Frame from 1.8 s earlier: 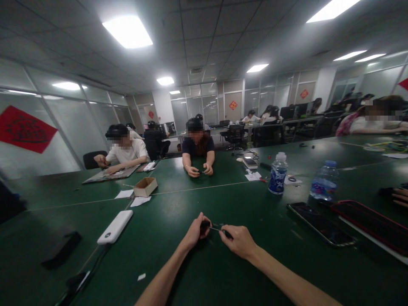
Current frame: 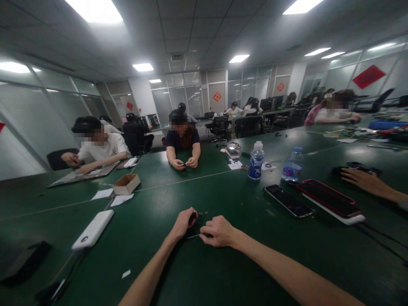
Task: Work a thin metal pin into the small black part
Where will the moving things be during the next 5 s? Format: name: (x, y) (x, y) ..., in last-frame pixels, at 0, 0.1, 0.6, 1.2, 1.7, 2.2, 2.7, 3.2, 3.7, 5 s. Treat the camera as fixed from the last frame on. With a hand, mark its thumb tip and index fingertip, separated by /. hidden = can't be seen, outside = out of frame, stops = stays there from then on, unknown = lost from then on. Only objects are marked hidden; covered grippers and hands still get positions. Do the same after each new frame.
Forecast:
thin metal pin tool with black handle: (202, 235) (204, 226) (206, 219) (207, 219) (203, 226) (206, 220) (205, 230) (205, 219) stops
left hand: (192, 209)/(196, 218) (191, 207)/(196, 218) (188, 205)/(197, 217) (189, 206)/(197, 217) (188, 205)/(197, 217) (188, 205)/(196, 217) (189, 207)/(196, 220) (184, 204)/(193, 215) stops
right hand: (202, 233)/(204, 234) (203, 227)/(204, 228) (205, 218)/(205, 221) (207, 220)/(207, 222) (202, 228)/(202, 230) (206, 220)/(206, 223) (203, 232)/(203, 233) (204, 219)/(203, 222) stops

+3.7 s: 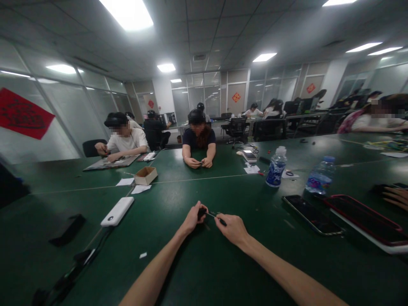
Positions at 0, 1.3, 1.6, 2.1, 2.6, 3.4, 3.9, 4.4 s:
thin metal pin tool with black handle: (218, 218) (218, 219) (218, 218) (219, 217) (218, 218) (217, 223) (207, 235) (218, 219)
left hand: (200, 201)/(208, 213) (200, 201)/(207, 212) (201, 202)/(208, 213) (201, 202)/(209, 210) (202, 202)/(209, 210) (201, 205)/(206, 218) (206, 209)/(210, 221) (199, 200)/(206, 211)
right hand: (217, 217)/(215, 220) (217, 217)/(214, 219) (217, 217)/(215, 219) (218, 217)/(215, 218) (217, 218)/(215, 217) (216, 223)/(215, 224) (208, 236)/(209, 237) (216, 218)/(214, 220)

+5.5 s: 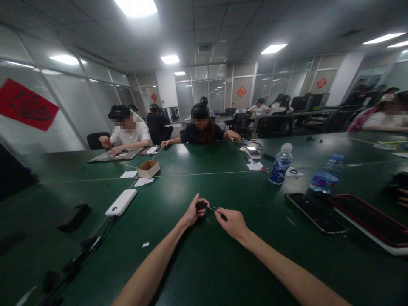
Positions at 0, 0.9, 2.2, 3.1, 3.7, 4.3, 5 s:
thin metal pin tool with black handle: (219, 213) (218, 217) (218, 213) (219, 213) (214, 225) (219, 213) (215, 222)
right hand: (217, 212)/(215, 214) (215, 216)/(214, 218) (217, 213)/(217, 216) (218, 211)/(217, 215) (213, 224)/(213, 226) (218, 212)/(216, 215) (214, 221)/(213, 223)

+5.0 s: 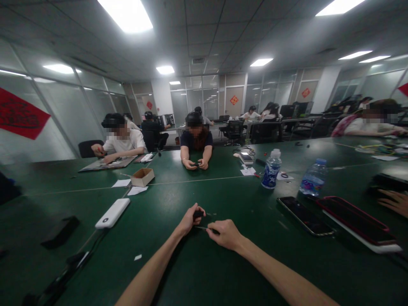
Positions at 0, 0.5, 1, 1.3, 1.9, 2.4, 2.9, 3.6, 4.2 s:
small black plastic part: (198, 215) (198, 210) (199, 209) (200, 209) (200, 209) (202, 212) (199, 208) stops
thin metal pin tool with black handle: (210, 229) (214, 220) (213, 221) (214, 220) (214, 220) (221, 211) (214, 217) stops
left hand: (198, 203)/(203, 215) (198, 205)/(200, 202) (199, 205)/(201, 201) (199, 207)/(201, 201) (200, 208)/(201, 201) (204, 211)/(205, 205) (199, 207)/(200, 198) (199, 206)/(201, 200) (200, 205)/(201, 202)
right hand: (209, 229)/(208, 231) (212, 219)/(210, 222) (212, 219)/(211, 223) (214, 219)/(212, 222) (214, 219)/(213, 224) (220, 210)/(218, 217) (214, 220)/(211, 216) stops

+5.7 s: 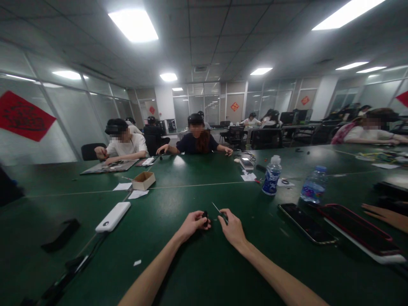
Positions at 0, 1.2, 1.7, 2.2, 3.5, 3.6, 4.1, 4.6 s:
thin metal pin tool with black handle: (221, 213) (214, 226) (213, 227) (214, 226) (214, 227) (214, 228) stops
left hand: (208, 218)/(208, 217) (204, 212)/(205, 218) (203, 210)/(206, 220) (198, 208)/(206, 219) (199, 208)/(206, 221) (199, 209)/(206, 221) (200, 210)/(207, 223) (199, 210)/(208, 227)
right hand: (220, 216)/(218, 214) (215, 225)/(211, 225) (214, 227)/(210, 227) (215, 227)/(211, 226) (214, 228)/(211, 228) (214, 227)/(211, 228) (214, 227)/(211, 231) (213, 230)/(211, 233)

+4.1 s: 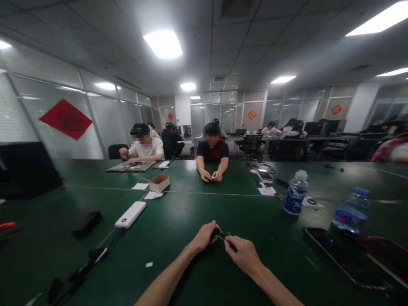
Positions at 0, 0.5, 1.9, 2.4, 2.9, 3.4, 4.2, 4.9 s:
small black plastic part: (215, 234) (214, 235) (210, 228) (210, 227) (210, 228) stops
left hand: (214, 220)/(220, 234) (213, 220)/(221, 239) (212, 217)/(216, 224) (212, 217)/(214, 222) (212, 218)/(212, 222) (213, 219)/(212, 225) (211, 218)/(211, 223) (209, 217)/(211, 219)
right hand: (227, 241)/(224, 245) (226, 243)/(224, 247) (225, 244)/(223, 242) (224, 244)/(221, 240) (224, 244)/(220, 240) (223, 246)/(218, 238) stops

